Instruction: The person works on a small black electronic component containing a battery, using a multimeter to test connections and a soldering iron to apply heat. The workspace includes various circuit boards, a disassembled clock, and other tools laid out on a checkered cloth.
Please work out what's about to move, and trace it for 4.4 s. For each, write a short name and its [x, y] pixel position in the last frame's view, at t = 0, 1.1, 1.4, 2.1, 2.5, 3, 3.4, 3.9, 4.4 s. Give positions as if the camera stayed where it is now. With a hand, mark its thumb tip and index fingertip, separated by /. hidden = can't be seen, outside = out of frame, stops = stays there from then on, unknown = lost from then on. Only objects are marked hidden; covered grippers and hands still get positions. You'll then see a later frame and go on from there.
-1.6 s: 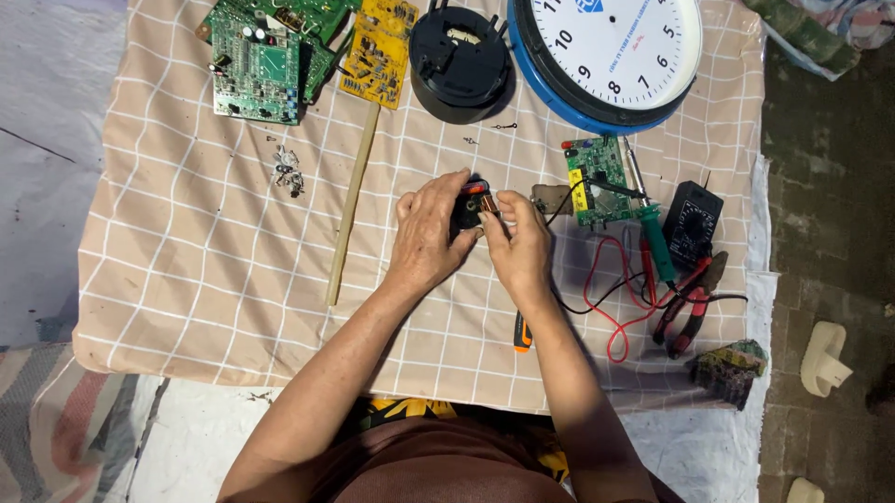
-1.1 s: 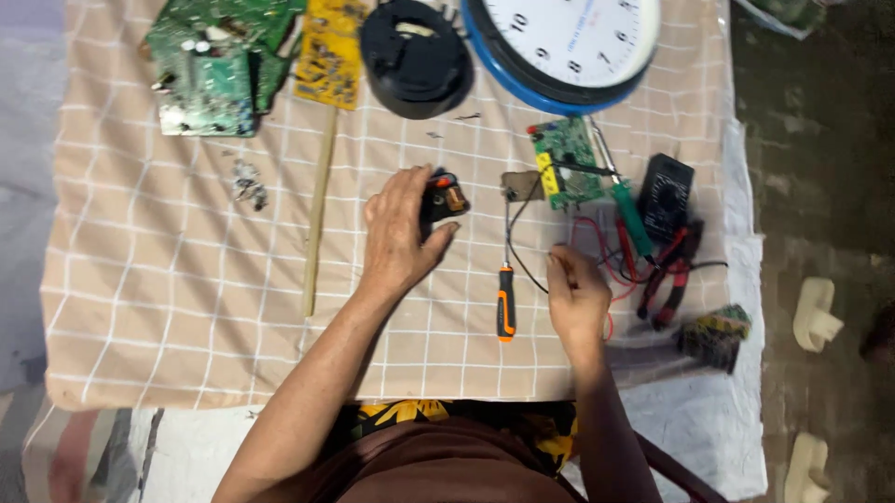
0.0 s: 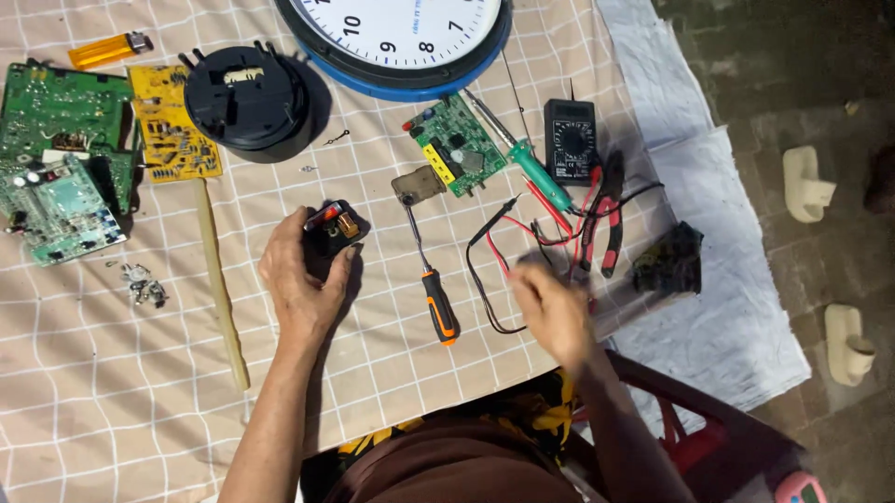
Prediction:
black multimeter probe: [501, 214] [523, 173] [524, 176] [516, 169] stops
left hand: [354, 252]/[304, 209] [359, 249]/[307, 207] [362, 251]/[309, 207] [357, 255]/[304, 207] [355, 253]/[306, 206] [354, 251]/[305, 204] [356, 254]/[308, 206] [356, 253]/[293, 206] [356, 254]/[286, 206]
right hand: [511, 282]/[506, 273] [525, 164]/[525, 168] [527, 163]/[525, 170] [526, 160]/[530, 166] [524, 158]/[525, 172] [524, 157]/[522, 172] [525, 158]/[523, 171] [523, 157]/[520, 177] [520, 158]/[518, 176]

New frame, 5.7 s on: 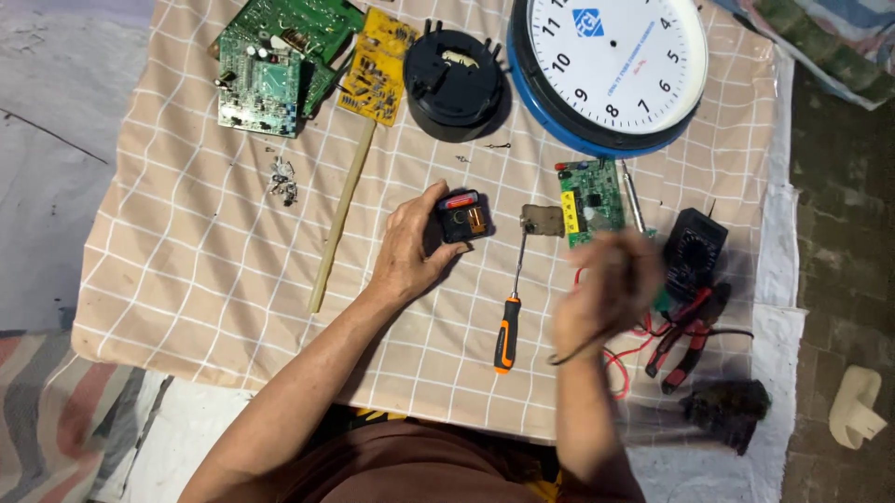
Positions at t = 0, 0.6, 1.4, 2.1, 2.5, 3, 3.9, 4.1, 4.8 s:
black multimeter probe: hidden [509, 256] [501, 251] [500, 251] [504, 251] [690, 254] [654, 246] stops
right hand: [614, 243]/[603, 241] [497, 254]/[499, 244] [488, 248]/[490, 240] [486, 247]/[488, 240] [489, 249]/[491, 242] [697, 257]/[663, 263] [660, 235]/[641, 248] stops

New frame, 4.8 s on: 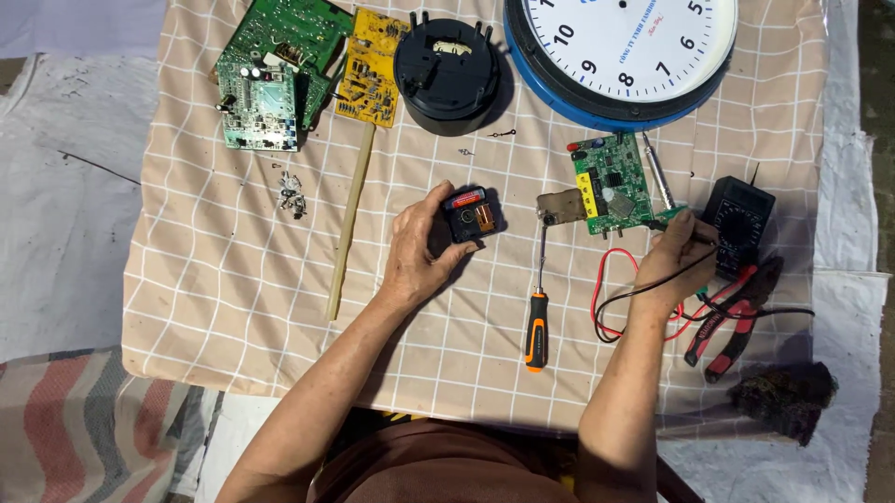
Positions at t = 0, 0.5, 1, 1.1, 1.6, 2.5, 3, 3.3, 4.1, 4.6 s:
black multimeter probe: [671, 231] hidden hidden hidden hidden [656, 239] stops
orange and black screwdriver: [540, 303] [540, 303] [540, 303] [540, 303] [540, 309] [540, 310] [579, 327] [597, 317] [556, 271] [523, 295]
left hand: [476, 249]/[445, 183] [473, 248]/[446, 187] [475, 245]/[456, 190] [473, 243]/[457, 188] [479, 249]/[455, 189] [426, 321]/[414, 276] [390, 316]/[382, 276] [354, 262]/[336, 229] [442, 347]/[443, 312] [443, 358]/[446, 324]
right hand: [689, 210]/[674, 226] [737, 231]/[745, 227] [708, 305]/[714, 299] [656, 339]/[647, 335] [522, 361]/[547, 342] [557, 375]/[556, 346] [604, 364]/[611, 330] [631, 342]/[642, 316] [517, 334]/[533, 310] [679, 284]/[702, 273]

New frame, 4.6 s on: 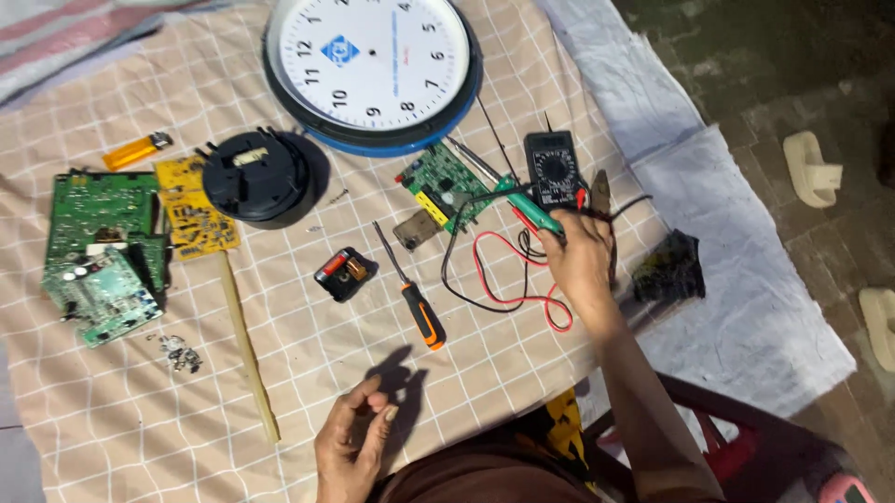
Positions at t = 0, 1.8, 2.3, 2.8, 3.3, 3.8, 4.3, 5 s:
green soldering iron: [517, 198] [286, 299] [256, 305] [246, 259] [249, 247] [244, 238] [276, 233] [507, 208]
left hand: [388, 413]/[375, 382] [496, 413]/[505, 417] unknown
right hand: [543, 235]/[554, 217] [342, 319]/[347, 296] [277, 324]/[280, 311] [264, 276]/[270, 258] [253, 255]/[258, 241] [238, 246]/[239, 228] [287, 249]/[277, 224] [517, 195]/[510, 220]

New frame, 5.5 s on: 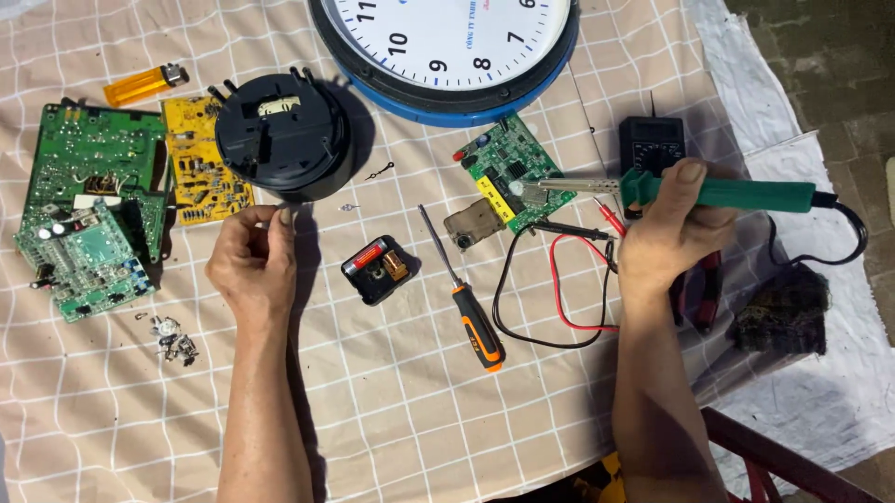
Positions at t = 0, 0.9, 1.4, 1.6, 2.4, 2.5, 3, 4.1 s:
green soldering iron: [671, 190] [520, 293] [506, 280] [506, 278] [657, 177] [649, 174] [634, 171] [509, 297]
right hand: [693, 165]/[659, 181] [527, 308]/[541, 274] [500, 287]/[507, 261] [500, 284]/[506, 258] [673, 156]/[657, 169] [658, 155]/[644, 169] [643, 153]/[634, 165] [505, 305]/[511, 278]

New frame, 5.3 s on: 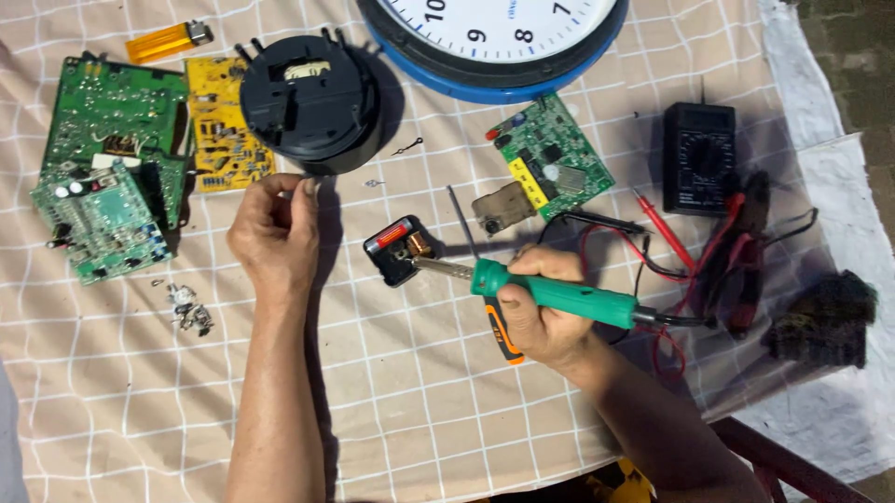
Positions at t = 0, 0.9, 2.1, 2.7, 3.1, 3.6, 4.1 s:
green soldering iron: [520, 286] [629, 180] [614, 175] [538, 286] [524, 285] stops
right hand: [508, 285]/[521, 267] [629, 162]/[624, 174] [614, 160]/[612, 177] [540, 296]/[546, 267] [520, 290]/[530, 265] stops

